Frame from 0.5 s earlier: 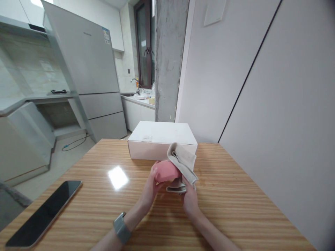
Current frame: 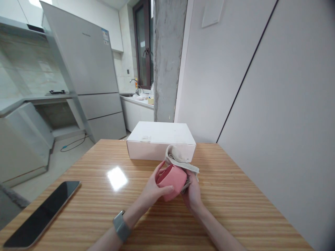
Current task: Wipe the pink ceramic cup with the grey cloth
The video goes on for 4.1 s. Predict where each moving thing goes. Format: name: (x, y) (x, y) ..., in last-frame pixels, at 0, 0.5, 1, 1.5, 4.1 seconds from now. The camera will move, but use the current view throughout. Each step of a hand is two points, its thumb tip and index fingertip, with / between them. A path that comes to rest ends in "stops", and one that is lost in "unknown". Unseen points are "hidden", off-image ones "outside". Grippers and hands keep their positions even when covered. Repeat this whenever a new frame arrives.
pink ceramic cup: (172, 181) (165, 181) (172, 183) (167, 177) (163, 175)
grey cloth: (183, 164) (176, 169) (180, 165) (177, 166) hidden
left hand: (174, 188)/(166, 161) (172, 182)/(163, 162) (175, 191)/(164, 163) (174, 188)/(162, 160) (167, 179)/(157, 158)
right hand: (187, 168)/(180, 162) (177, 179)/(176, 173) (185, 169)/(180, 163) (180, 176)/(178, 171) unknown

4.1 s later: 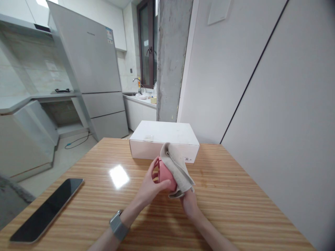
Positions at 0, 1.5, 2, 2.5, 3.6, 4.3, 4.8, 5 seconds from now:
pink ceramic cup: (166, 175) (164, 181) (166, 176) (174, 177) (171, 180) (164, 170) stops
grey cloth: hidden (174, 173) (176, 171) hidden (187, 168) (176, 186) (184, 194) (222, 225)
left hand: (170, 179)/(160, 158) (165, 171)/(157, 159) (167, 177)/(161, 158) (177, 190)/(165, 160) (175, 185)/(161, 157) (158, 166)/(156, 160) (163, 172)/(153, 161) (166, 172)/(156, 162)

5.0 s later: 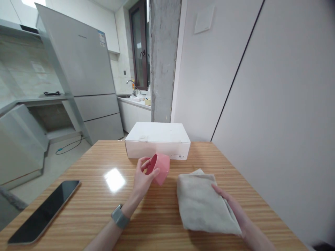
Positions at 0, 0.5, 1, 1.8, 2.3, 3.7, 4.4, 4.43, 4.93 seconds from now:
pink ceramic cup: (159, 168) (193, 174) (209, 174) (206, 172) stops
grey cloth: (204, 204) (232, 226) (236, 223) stops
left hand: (159, 167)/(150, 159) (198, 181)/(189, 164) (219, 178)/(210, 166) (190, 190)/(188, 190) (157, 215)/(158, 223) (157, 216)/(157, 224) (157, 216)/(157, 224) (157, 216)/(157, 224) (161, 212)/(160, 222)
right hand: (207, 188)/(200, 193) (232, 205)/(231, 184) (240, 204)/(239, 185) (223, 213)/(220, 202) (169, 217)/(166, 226) (169, 218)/(167, 228) stops

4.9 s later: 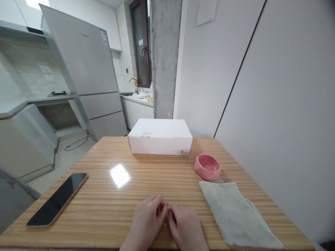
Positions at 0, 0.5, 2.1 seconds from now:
left hand: (163, 203)/(163, 212) (226, 180)/(204, 148) unknown
right hand: (172, 211)/(169, 218) (177, 208)/(173, 198) (175, 206)/(169, 204)

